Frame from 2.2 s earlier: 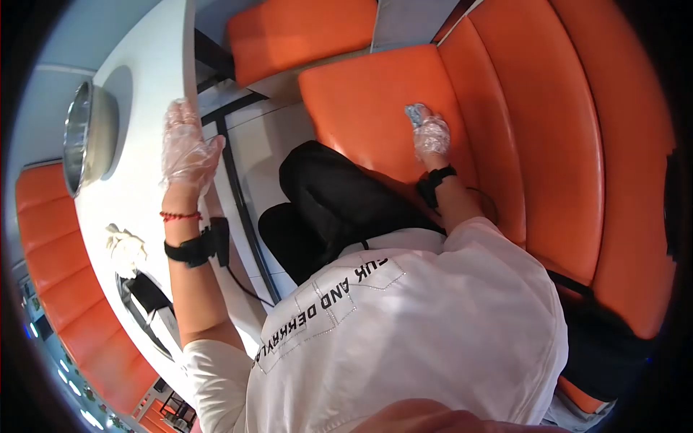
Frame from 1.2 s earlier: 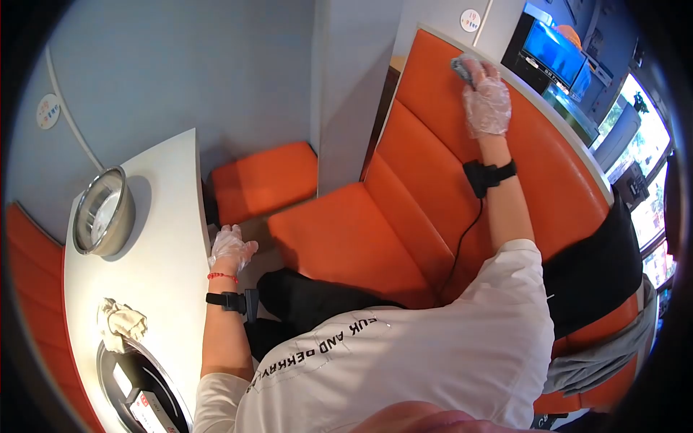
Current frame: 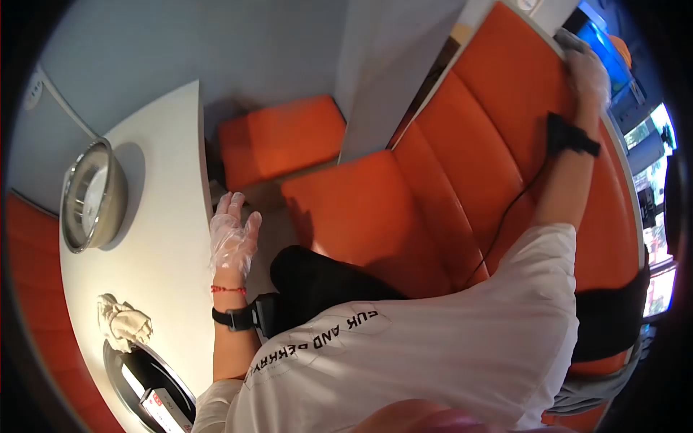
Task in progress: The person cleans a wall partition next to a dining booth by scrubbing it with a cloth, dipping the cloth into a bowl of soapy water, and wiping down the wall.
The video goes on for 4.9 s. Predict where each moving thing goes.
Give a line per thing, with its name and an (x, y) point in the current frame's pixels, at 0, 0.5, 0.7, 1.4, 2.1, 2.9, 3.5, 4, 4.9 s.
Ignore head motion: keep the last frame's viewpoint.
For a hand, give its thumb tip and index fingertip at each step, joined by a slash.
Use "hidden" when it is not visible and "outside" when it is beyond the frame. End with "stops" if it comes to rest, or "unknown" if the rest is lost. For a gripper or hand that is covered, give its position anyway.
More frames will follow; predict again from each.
left hand: (255, 215)/(238, 196) (228, 204)/(220, 185) (230, 235)/(224, 216) (225, 280)/(215, 251) (224, 277)/(216, 251) (221, 265)/(210, 240) (221, 292)/(210, 262) (220, 297)/(207, 266) (198, 308)/(193, 295)
right hand: (573, 54)/(566, 39) (574, 57)/(583, 50) (571, 46)/(572, 34) unknown

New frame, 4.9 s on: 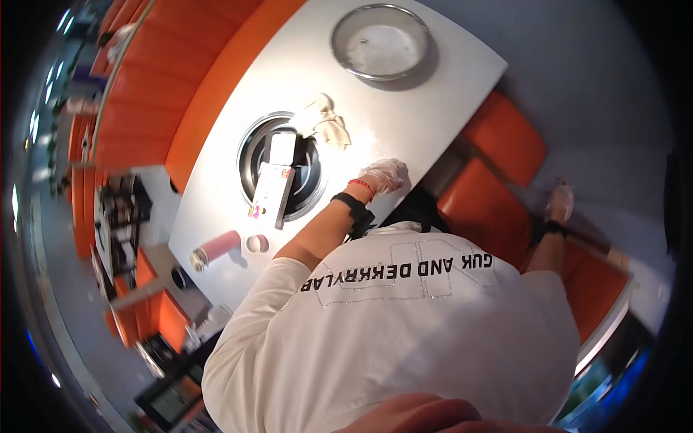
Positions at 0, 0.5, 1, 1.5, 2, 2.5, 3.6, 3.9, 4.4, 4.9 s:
blue-gray scrubbing cloth: hidden (401, 40) (368, 50) (373, 38) (377, 26) hidden (388, 60) (384, 24) (397, 29) (389, 29)
left hand: (400, 183)/(399, 171) (375, 157)/(368, 142) (353, 167)/(343, 162) (368, 134)/(358, 128) (359, 148)/(349, 140) (354, 148)/(344, 142) (363, 159)/(355, 150) (362, 154)/(355, 145) (362, 158)/(353, 147) (360, 164)/(350, 154)
right hand: (555, 177)/(559, 168) (408, 44)/(401, 34) (377, 44)/(373, 44) (398, 48)/(397, 49) (382, 23)/(384, 25) (375, 63)/(366, 67) (390, 57)/(381, 54) (390, 25)/(385, 19) (396, 20)/(387, 20) (395, 33)/(385, 24)

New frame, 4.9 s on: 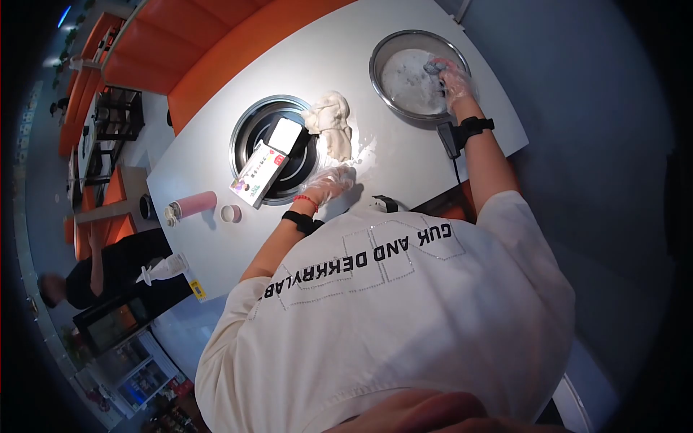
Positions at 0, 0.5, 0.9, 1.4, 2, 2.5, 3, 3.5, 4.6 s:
blue-gray scrubbing cloth: (434, 69) (429, 71) (419, 88) (430, 80) (424, 85) (452, 93) (557, 341) (571, 330) (557, 322)
left hand: (351, 184)/(346, 169) (354, 182)/(348, 167) (352, 187)/(349, 173) (358, 187)/(354, 173) (339, 203)/(336, 187) (342, 202)/(342, 188) (427, 204)/(439, 191) (417, 208)/(438, 189) (407, 205)/(432, 187)
right hand: (438, 76)/(433, 63) (433, 73)/(424, 63) (429, 90)/(418, 79) (436, 91)/(428, 79) (430, 95)/(426, 86) (447, 104)/(456, 88) (553, 333)/(567, 334) (567, 328)/(583, 326) (552, 320)/(564, 316)

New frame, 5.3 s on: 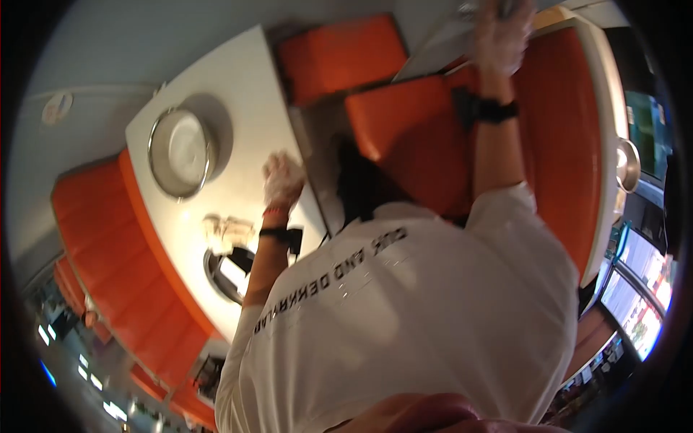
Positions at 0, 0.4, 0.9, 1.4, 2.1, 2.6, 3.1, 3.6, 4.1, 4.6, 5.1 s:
blue-gray scrubbing cloth: (489, 9) (483, 10) (476, 11) (416, 56) (429, 45) (415, 50) (425, 48) (431, 38) (429, 54) (421, 60) (417, 63)
left hand: (300, 181)/(282, 152) (301, 177)/(282, 150) (299, 147)/(280, 119) (299, 134)/(284, 108) (341, 139)/(325, 118) (338, 143)/(325, 121) (339, 142)/(326, 120) (338, 140)/(326, 119) (338, 140)/(328, 119) (330, 127)/(320, 110) (320, 124)/(308, 109)
right hand: (486, 0)/outside (471, 8)/outside (465, 3)/(492, 3) (420, 53)/(427, 44) (431, 45)/(431, 33) (419, 53)/(413, 44) (428, 48)/(433, 40) (429, 39)/(434, 31) (427, 50)/(435, 44) (422, 54)/(432, 49) (420, 59)/(429, 53)

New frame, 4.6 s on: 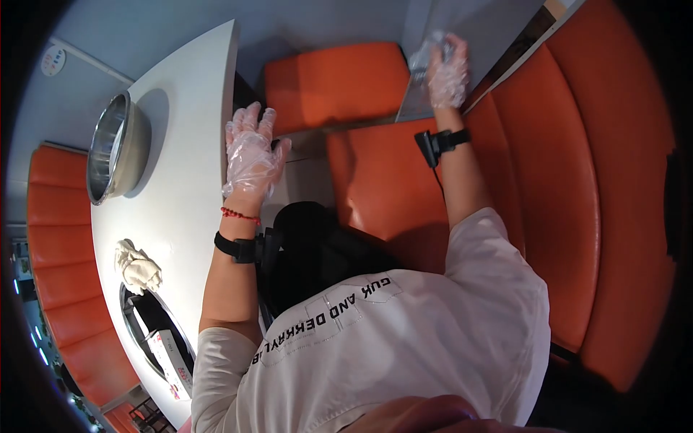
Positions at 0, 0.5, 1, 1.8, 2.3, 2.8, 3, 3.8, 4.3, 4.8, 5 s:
blue-gray scrubbing cloth: (429, 55) (424, 73) (422, 95) (410, 77) outside (457, 26) outside outside hidden outside outside
left hand: (283, 143)/(271, 113) (271, 140)/(257, 114) (274, 139)/(260, 113) (278, 139)/(262, 111) (275, 148)/(256, 121) (276, 152)/(256, 123) (274, 152)/(256, 125) (275, 155)/(255, 127) (277, 156)/(260, 129) unknown
right hand: (430, 43)/(444, 40) (429, 64)/(441, 60) (423, 83)/(434, 80) (419, 75)/(427, 71) outside (468, 13)/(483, 13) unknown

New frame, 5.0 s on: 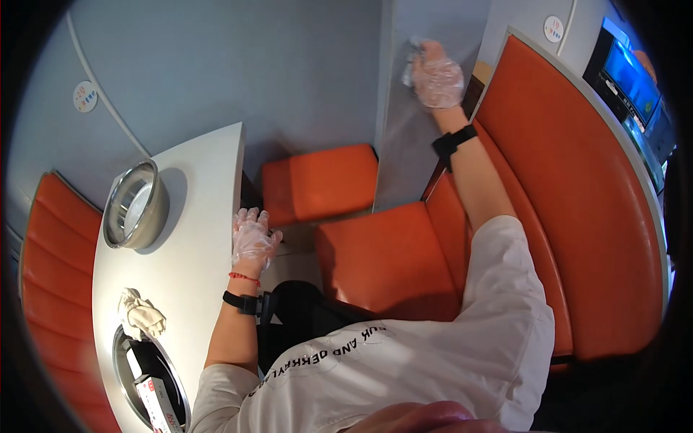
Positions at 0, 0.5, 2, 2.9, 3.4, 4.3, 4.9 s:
blue-gray scrubbing cloth: (414, 63) (418, 52) (448, 84) (401, 142) (383, 188) stops
left hand: (278, 235)/(265, 213) (277, 236)/(266, 215) (280, 237)/(269, 217) (281, 236)/(272, 217) (283, 234)/(276, 213) stops
right hand: (424, 51)/(435, 45) (425, 42)/(435, 35) (441, 87)/(447, 72) (404, 115)/(412, 103) (381, 188)/(388, 188) (385, 180)/(393, 177) (391, 177)/(398, 177)

